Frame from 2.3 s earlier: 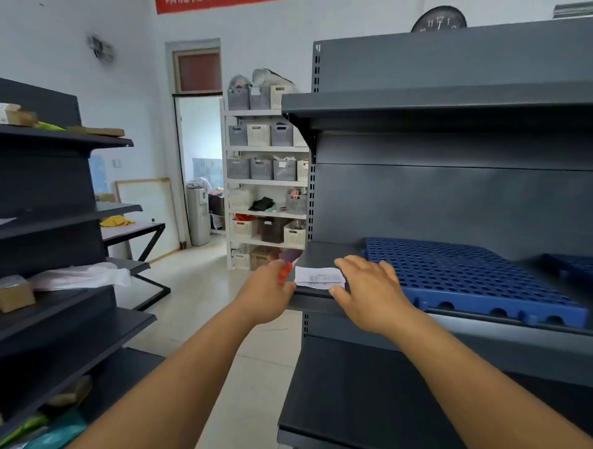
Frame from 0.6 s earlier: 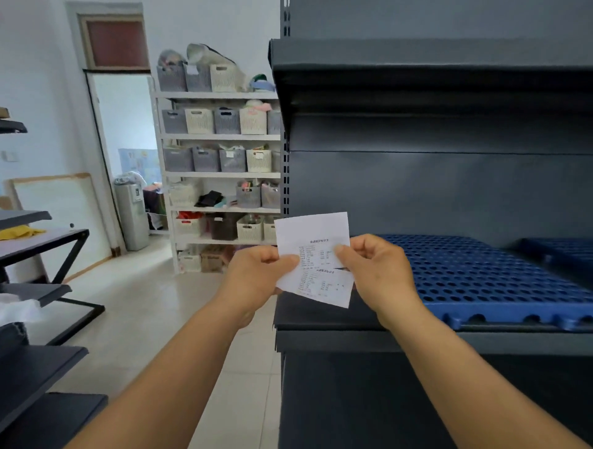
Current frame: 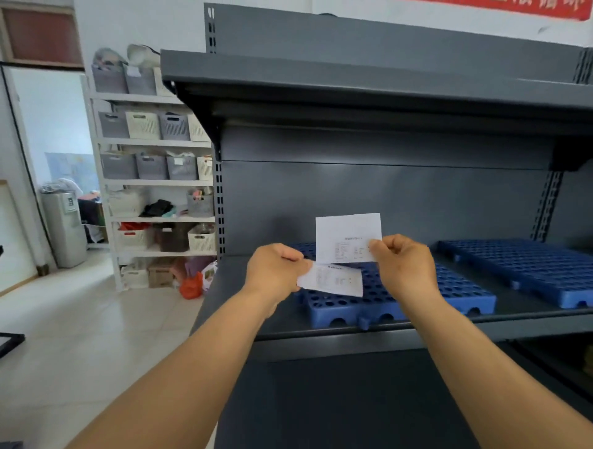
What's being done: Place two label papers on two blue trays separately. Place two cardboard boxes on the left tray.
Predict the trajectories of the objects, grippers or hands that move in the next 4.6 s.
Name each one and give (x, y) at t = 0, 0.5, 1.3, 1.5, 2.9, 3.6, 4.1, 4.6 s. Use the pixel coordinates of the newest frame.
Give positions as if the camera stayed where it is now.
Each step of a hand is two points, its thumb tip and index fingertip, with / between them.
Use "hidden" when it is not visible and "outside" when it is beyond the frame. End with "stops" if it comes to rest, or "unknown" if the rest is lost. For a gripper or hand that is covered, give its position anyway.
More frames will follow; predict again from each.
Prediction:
white label paper: (332, 280) (344, 287) (348, 293) stops
white label paper: (348, 238) (359, 264) (397, 262) (462, 270) (533, 276) (522, 276) stops
left hand: (308, 263)/(304, 258) (320, 273)/(324, 277) (385, 256)/(377, 251) (442, 268)/(451, 266) (570, 281)/(553, 294) outside outside outside
right hand: (373, 239)/(370, 251) (384, 247)/(387, 243) (443, 252)/(440, 248) (518, 262)/(516, 260) (589, 272)/(586, 291) outside outside outside

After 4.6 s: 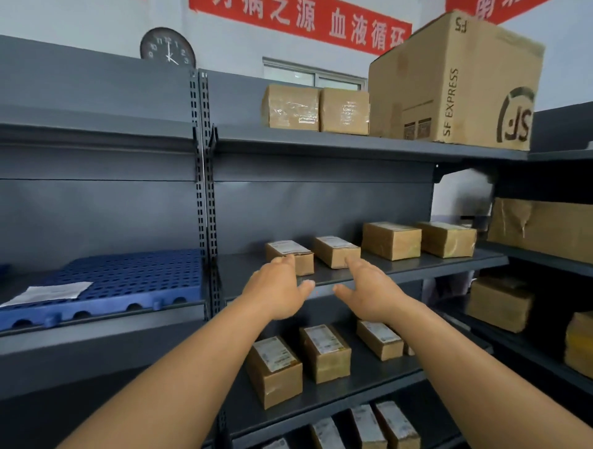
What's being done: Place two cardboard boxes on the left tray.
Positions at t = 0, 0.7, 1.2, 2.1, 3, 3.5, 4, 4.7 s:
small flat cardboard box with white label: (290, 256) (290, 256) (292, 258) (307, 239) (299, 228) (256, 226) (47, 235) outside
small flat cardboard box with white label: (336, 251) (336, 251) (336, 251) (335, 252) (326, 230) (283, 225) (124, 230) outside
left hand: (312, 278)/(292, 254) (291, 243)/(276, 245) (288, 243)/(281, 252) (307, 240)/(296, 229) (302, 241)/(282, 221) (249, 223)/(235, 216) (13, 226)/outside outside
right hand: (331, 284)/(343, 259) (305, 248)/(319, 229) (300, 242)/(303, 251) (335, 239)/(350, 235) (334, 235)/(339, 216) (296, 220)/(296, 210) (144, 219)/(154, 209) outside

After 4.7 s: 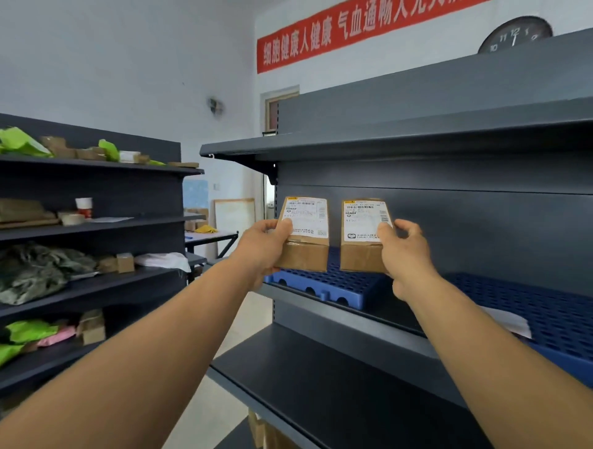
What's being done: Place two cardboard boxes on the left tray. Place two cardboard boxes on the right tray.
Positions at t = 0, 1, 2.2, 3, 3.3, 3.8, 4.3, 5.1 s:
small flat cardboard box with white label: (365, 235) (333, 237) (333, 243) stops
left hand: (288, 218)/(286, 223) (291, 220)/(292, 227) (315, 232)/(319, 210) outside unknown
right hand: (386, 222)/(394, 217) (340, 222)/(343, 234) (320, 228)/(345, 222) outside unknown

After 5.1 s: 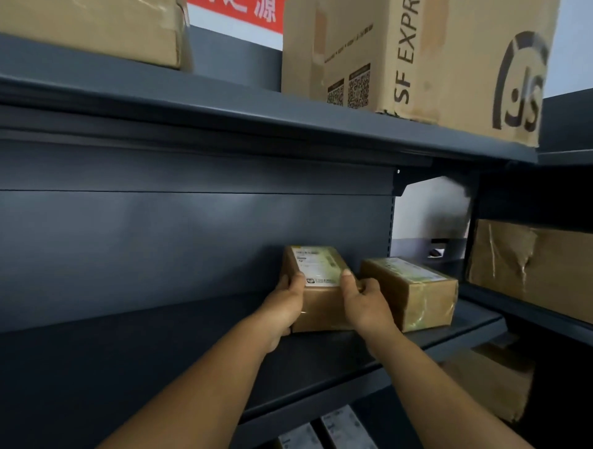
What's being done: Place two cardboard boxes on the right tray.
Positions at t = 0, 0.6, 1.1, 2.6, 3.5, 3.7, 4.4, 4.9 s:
taped cardboard box with yellowish label: (318, 287) (329, 276) (330, 279) outside hidden hidden outside outside
taped cardboard box with yellowish label: (410, 293) (410, 293) (394, 292) (138, 280) outside outside outside outside
left hand: (302, 270)/(295, 270) (330, 281)/(309, 264) (330, 280)/(317, 268) outside unknown
right hand: (347, 268)/(359, 275) (383, 252)/(402, 226) (401, 263)/(428, 277) (145, 265)/(166, 253) outside outside outside outside

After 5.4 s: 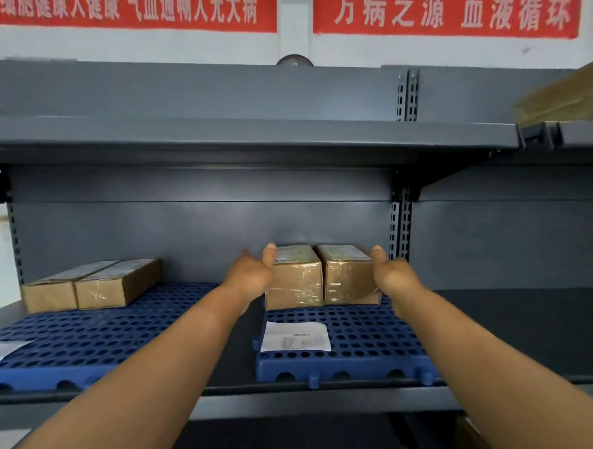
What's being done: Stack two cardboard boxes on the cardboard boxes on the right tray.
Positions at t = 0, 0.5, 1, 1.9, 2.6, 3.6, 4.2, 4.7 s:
taped cardboard box with shipping label: (558, 96) (558, 96) (558, 96) (591, 104) (586, 97) outside outside (333, 365)
cardboard box with scribbled label: outside outside outside outside outside outside outside (571, 318)
left hand: (269, 242)/(251, 251) (422, 266)/(390, 220) outside outside outside outside outside unknown
right hand: (379, 244)/(393, 259) (460, 261)/(497, 242) outside outside outside outside outside outside

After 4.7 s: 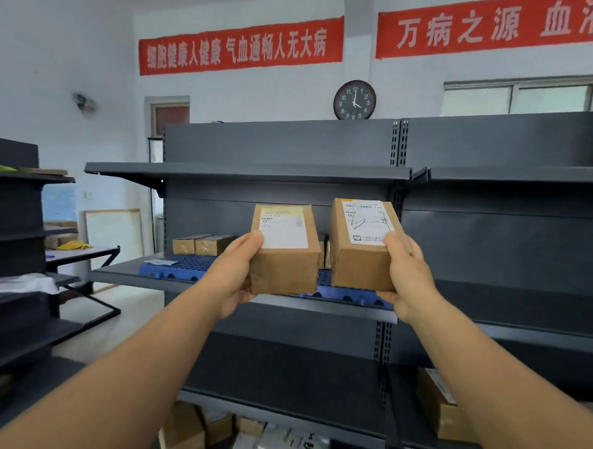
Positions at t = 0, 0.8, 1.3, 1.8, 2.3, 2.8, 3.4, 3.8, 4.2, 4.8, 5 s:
taped cardboard box with shipping label: (284, 249) (297, 226) (307, 223) (309, 227) (304, 225) (303, 224) (303, 224) (303, 224) (303, 224) hidden hidden
cardboard box with scribbled label: (367, 243) (347, 225) (344, 223) (343, 227) (342, 227) (340, 226) (340, 226) (340, 226) (340, 226) hidden hidden
brown cardboard box with white label: (519, 409) (519, 409) (519, 409) (519, 409) (519, 409) (519, 409) (519, 409) (519, 409) (521, 407) (503, 412) (506, 410)
left hand: (260, 233)/(265, 236) (284, 207)/(285, 219) (292, 201)/(297, 216) (293, 206)/(297, 221) (296, 219)/(279, 221) (337, 296)/(332, 264) (403, 431)/(393, 376) (470, 434)/(449, 391) (464, 407)/(431, 389) (459, 400)/(445, 388) (463, 410)/(442, 389)
right hand: (389, 234)/(393, 230) (356, 208)/(362, 215) (355, 203)/(358, 219) (351, 210)/(361, 225) (347, 221)/(363, 229) (338, 278)/(361, 260) (430, 435)/(453, 389) outside/(528, 411) (520, 417)/(555, 406) (506, 407)/(523, 409) (507, 411)/(524, 408)

